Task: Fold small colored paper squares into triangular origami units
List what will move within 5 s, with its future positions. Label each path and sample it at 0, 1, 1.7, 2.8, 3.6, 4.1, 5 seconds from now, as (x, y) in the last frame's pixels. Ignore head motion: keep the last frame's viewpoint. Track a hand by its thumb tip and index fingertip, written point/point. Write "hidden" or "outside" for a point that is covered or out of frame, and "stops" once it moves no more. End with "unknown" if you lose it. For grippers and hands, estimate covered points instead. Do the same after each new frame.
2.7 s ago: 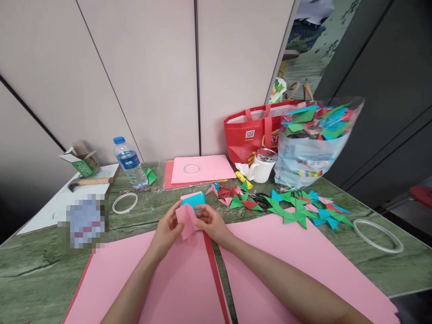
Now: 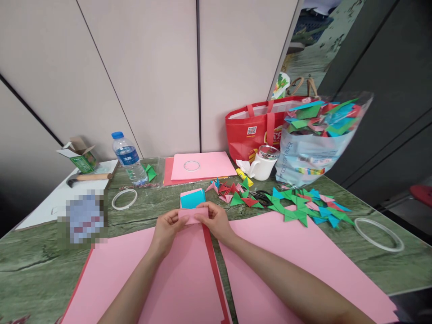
left hand: (190, 217)/(191, 209) (187, 213)/(191, 210) (186, 213)/(191, 210) (186, 213)/(189, 212) (185, 213)/(189, 212) (184, 212)/(187, 212) (181, 210)/(183, 208)
right hand: (197, 216)/(197, 210) (197, 215)/(197, 210) (196, 216)/(199, 210) (196, 216)/(194, 214) (195, 221)/(195, 214) (196, 222)/(196, 213) (196, 216)/(201, 202)

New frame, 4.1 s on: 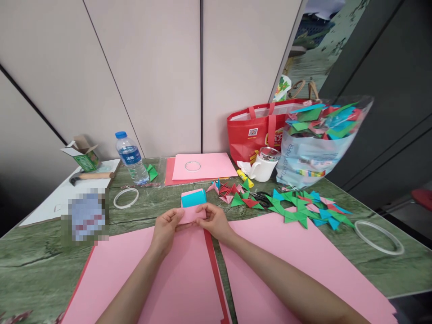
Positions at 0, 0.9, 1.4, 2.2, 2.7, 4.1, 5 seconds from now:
left hand: (185, 211)/(189, 211) (182, 209)/(184, 208) (182, 209)/(184, 208) (197, 223)/(197, 217) (198, 224)/(196, 218) (193, 216)/(190, 203) (193, 216)/(187, 199)
right hand: (197, 222)/(197, 213) (197, 215)/(202, 202) (202, 214)/(205, 209) (197, 216)/(194, 215) (198, 216)/(195, 214) (193, 225)/(193, 212) (193, 223)/(192, 209)

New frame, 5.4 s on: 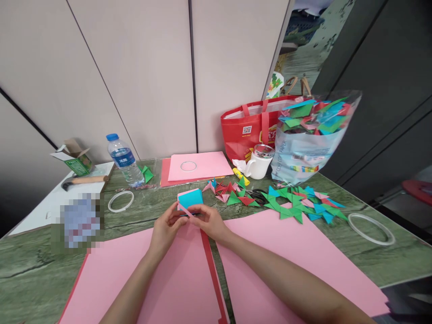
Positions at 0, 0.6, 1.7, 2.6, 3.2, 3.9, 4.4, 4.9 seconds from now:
left hand: (186, 216)/(179, 201) (185, 215)/(182, 199) (189, 224)/(190, 217) (189, 219)/(182, 202) (188, 219)/(188, 209) (185, 215)/(184, 212) (187, 216)/(187, 210) (189, 218)/(188, 211)

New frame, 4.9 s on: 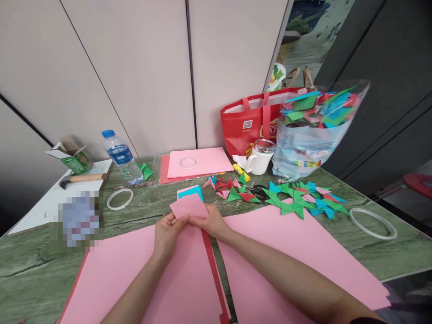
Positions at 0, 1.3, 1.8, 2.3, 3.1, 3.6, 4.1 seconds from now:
left hand: (189, 215)/(187, 208) (187, 213)/(175, 194) (180, 211)/(181, 205) (184, 214)/(183, 203) (192, 217)/(187, 205) stops
right hand: (190, 219)/(189, 214) (197, 209)/(192, 208) (197, 215)/(186, 212) (190, 219)/(190, 216) (193, 214)/(202, 207) stops

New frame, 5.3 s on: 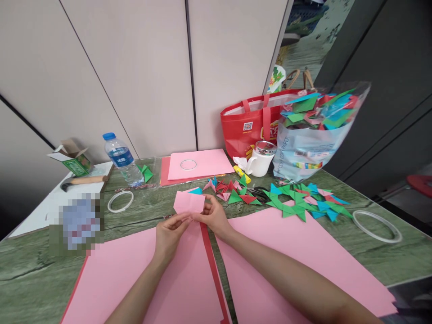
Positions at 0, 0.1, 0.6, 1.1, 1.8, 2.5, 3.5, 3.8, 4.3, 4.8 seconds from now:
small pink paper square: (189, 203) (189, 204) (188, 204) (184, 205) (189, 209) (188, 215) (190, 209) stops
left hand: (193, 220)/(191, 214) (193, 220)/(191, 213) (192, 220)/(189, 212) (183, 221)/(183, 212) (181, 214)/(181, 203) (180, 214)/(182, 203) (190, 221)/(184, 201) stops
right hand: (194, 217)/(201, 199) (194, 217)/(201, 199) (193, 218)/(197, 202) (195, 215)/(192, 206) (196, 215)/(192, 208) (188, 233)/(186, 225) (191, 218)/(194, 216) (192, 218)/(191, 214) stops

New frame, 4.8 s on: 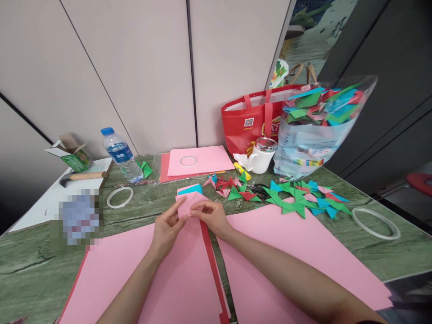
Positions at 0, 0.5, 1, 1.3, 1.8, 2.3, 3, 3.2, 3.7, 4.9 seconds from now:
small pink paper square: (190, 204) (190, 205) (190, 205) (189, 204) (188, 206) (187, 215) (184, 211) (185, 211) (185, 208) (186, 206)
left hand: (190, 216)/(183, 196) (190, 217)/(183, 198) (191, 218)/(183, 198) (186, 215)/(181, 197) (183, 214)/(181, 197) (183, 217)/(185, 202) (180, 211)/(181, 200) (181, 213)/(182, 199) (182, 214)/(180, 199) (187, 214)/(181, 199)
right hand: (192, 213)/(191, 209) (191, 214)/(191, 210) (192, 215)/(199, 206) (193, 216)/(199, 203) (198, 215)/(197, 207) (193, 212)/(189, 208) (192, 220)/(186, 212) (188, 229)/(187, 215) (190, 220)/(188, 213) (192, 215)/(194, 209)

